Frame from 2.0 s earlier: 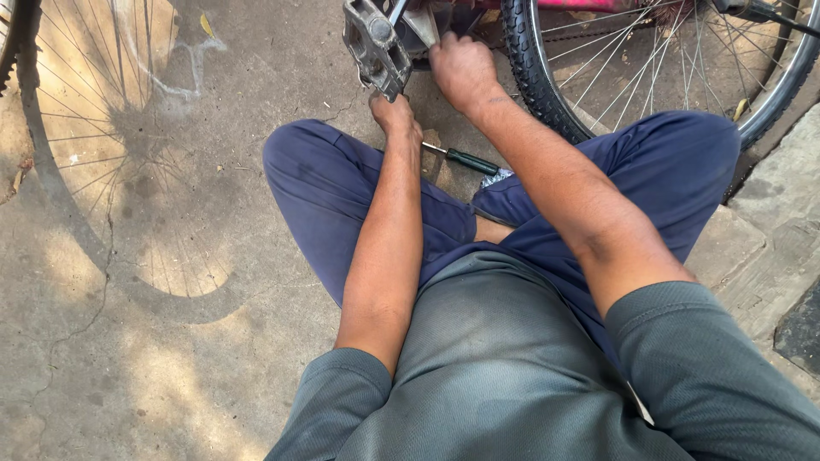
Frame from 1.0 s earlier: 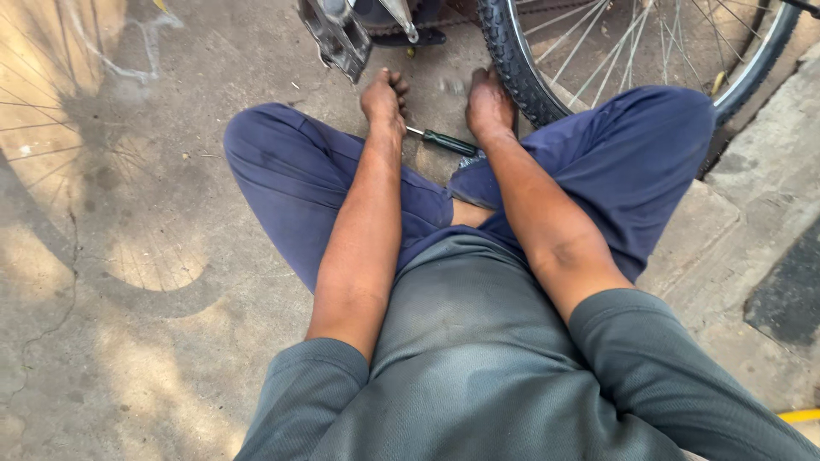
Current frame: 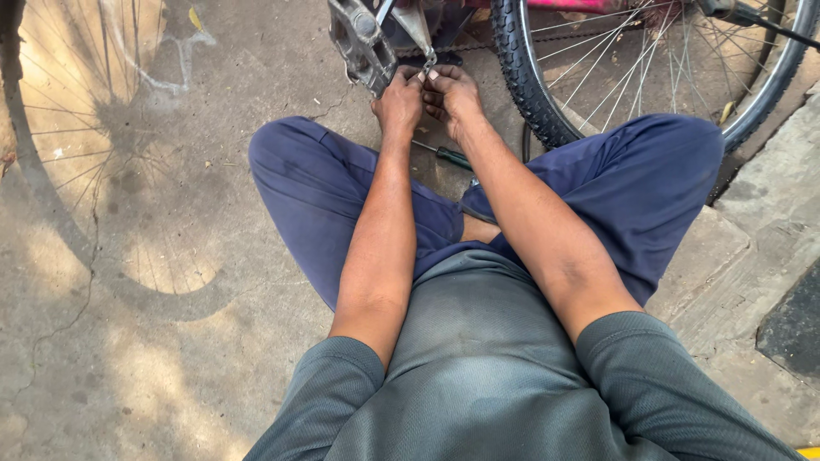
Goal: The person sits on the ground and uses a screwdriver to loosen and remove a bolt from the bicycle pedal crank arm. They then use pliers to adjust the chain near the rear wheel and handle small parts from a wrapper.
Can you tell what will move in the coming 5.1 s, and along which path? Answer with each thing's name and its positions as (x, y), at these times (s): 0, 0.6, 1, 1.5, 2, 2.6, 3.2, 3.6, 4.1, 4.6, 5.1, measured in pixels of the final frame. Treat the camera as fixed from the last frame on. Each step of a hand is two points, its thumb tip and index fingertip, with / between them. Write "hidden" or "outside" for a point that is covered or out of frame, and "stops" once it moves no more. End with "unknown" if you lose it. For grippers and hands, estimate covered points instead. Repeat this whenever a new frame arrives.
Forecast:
left hand: (420, 68)/(420, 67) (425, 57)/(426, 70) (429, 55)/(430, 67) (428, 55)/(431, 55) (430, 53)/(435, 54) (431, 54)/(436, 49) (434, 59)/(439, 56) (433, 62)/(439, 54) (433, 65)/(439, 56) (433, 66)/(440, 57) (437, 65)/(446, 61)
right hand: (430, 70)/(430, 66) (440, 81)/(419, 84) (442, 100)/(440, 95) (448, 57)/(447, 51) (436, 51)/(437, 50) (434, 53)/(436, 52) (437, 54)/(439, 54) (437, 58)/(442, 57) (443, 62)/(445, 56) (442, 65)/(446, 61) (441, 62)/(443, 55)

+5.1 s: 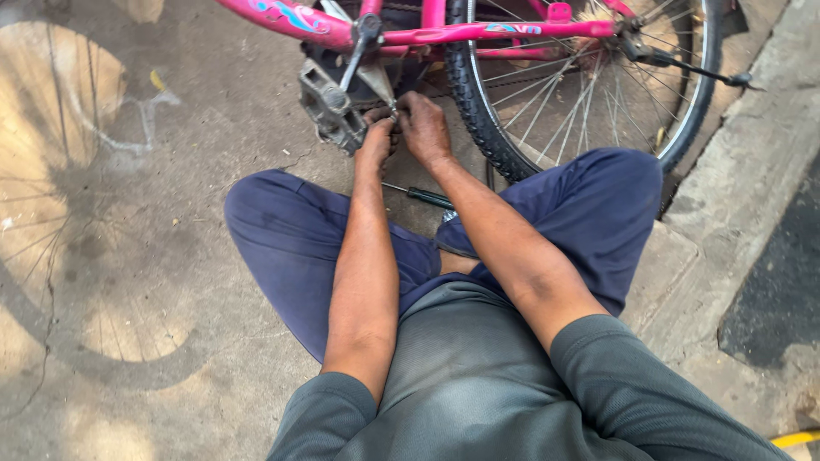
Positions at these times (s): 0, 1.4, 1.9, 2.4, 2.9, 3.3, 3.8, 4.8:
small silver multi-socket spanner: (392, 115) (384, 96) (385, 95) (386, 100) (391, 99) (400, 100) (403, 100) (410, 99)
left hand: (396, 111)/(404, 106) (388, 94)/(390, 86) (389, 94)/(391, 84) (389, 91)/(397, 84) (388, 94)/(391, 93) (397, 106)/(398, 109) (396, 107)/(394, 106) (402, 109)/(406, 113)
right hand: (399, 108)/(401, 102) (386, 93)/(397, 90) (389, 91)/(400, 85) (387, 86)/(392, 78) (396, 89)/(395, 83) (403, 93)/(404, 87) (403, 92)/(403, 87) (413, 91)/(415, 89)

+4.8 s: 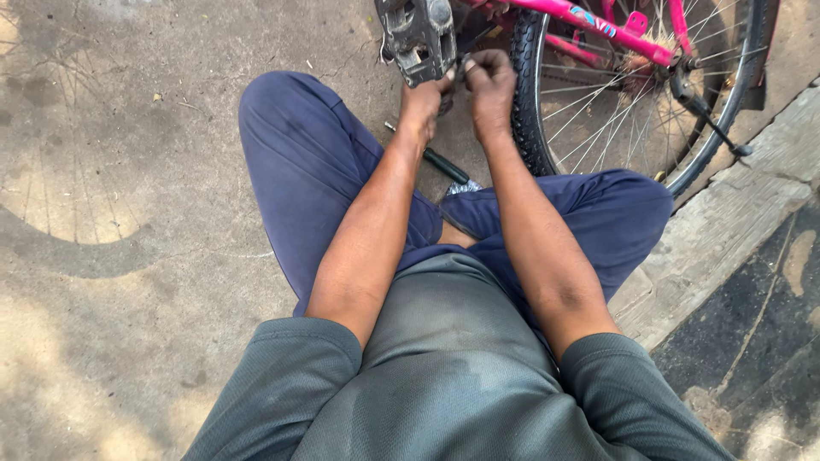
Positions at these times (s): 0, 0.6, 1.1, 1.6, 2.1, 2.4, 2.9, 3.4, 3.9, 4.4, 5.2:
small silver multi-socket spanner: (459, 68) (453, 93) (446, 90) (438, 87) (441, 94) (446, 97) (452, 72) hidden hidden hidden hidden
left hand: (447, 75)/(450, 82) (426, 89)/(423, 86) (441, 100)/(443, 93) (452, 90)/(451, 86) (457, 95)/(460, 97) (462, 100)/(460, 97) (451, 70)/(450, 68) (441, 78)/(438, 68) (428, 62)/(430, 54) (436, 44)/(434, 45) (437, 48)/(437, 48)
right hand: (468, 61)/(470, 59) (465, 113)/(463, 111) (469, 133)/(469, 130) (469, 115)/(472, 108) (472, 104)/(475, 98) (480, 103)/(483, 97) (457, 55)/(457, 48) (458, 54)/(455, 51) (458, 50)/(461, 45) (460, 62)/(460, 52) (456, 63)/(455, 49)

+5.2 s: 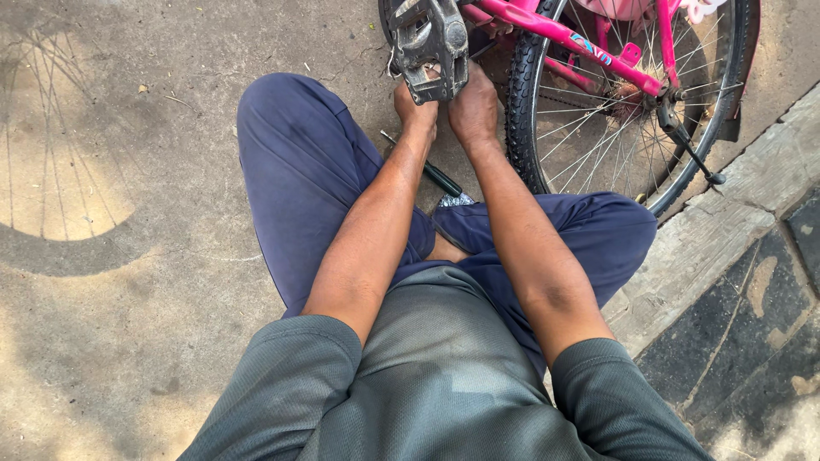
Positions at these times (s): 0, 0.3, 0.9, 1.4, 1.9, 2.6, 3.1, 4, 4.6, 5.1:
left hand: (438, 64)/(437, 64) (436, 61)/(438, 62) (433, 65)/(436, 68) (434, 68)/(437, 68) (433, 65)/(438, 68) (433, 63)/(437, 70) (432, 67)/(435, 69) (433, 64)/(436, 64) (430, 62)/(435, 67) (431, 83)/(432, 78)

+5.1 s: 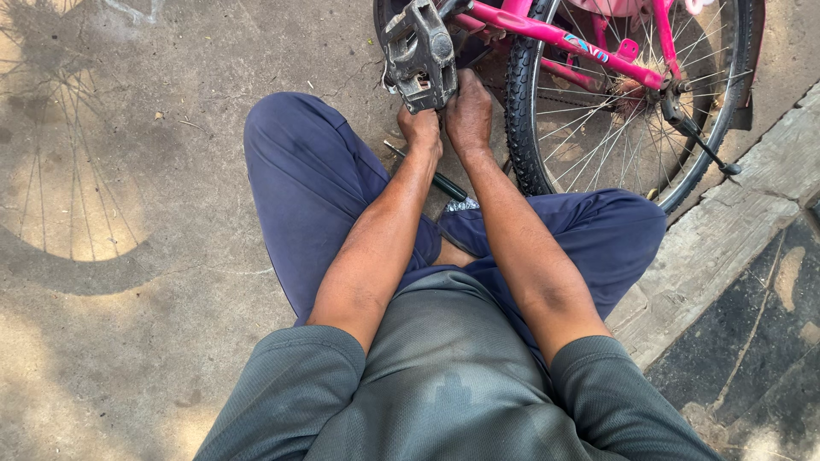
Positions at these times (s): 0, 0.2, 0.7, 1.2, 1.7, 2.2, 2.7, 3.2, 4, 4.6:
left hand: (431, 93)/(431, 88) (431, 92)/(431, 87) (426, 86)/(429, 91) (428, 88)/(432, 87) (430, 82)/(433, 82) (428, 83)/(430, 82) (427, 82)/(430, 83) (427, 83)/(430, 82) (416, 71)/(419, 73) (416, 76)/(434, 87)

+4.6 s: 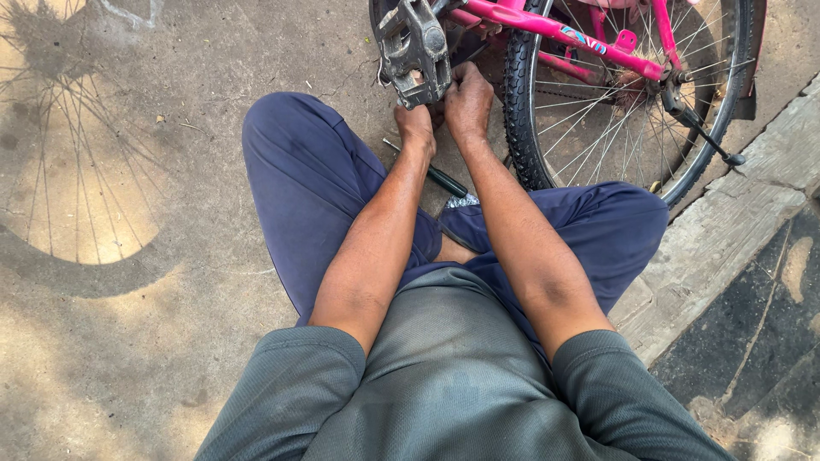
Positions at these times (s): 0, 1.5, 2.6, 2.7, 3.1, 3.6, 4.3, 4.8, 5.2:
left hand: (413, 73)/(431, 84) (431, 96)/(442, 103) (437, 83)/(438, 79) (436, 82)/(437, 78) (421, 69)/(435, 76) stops

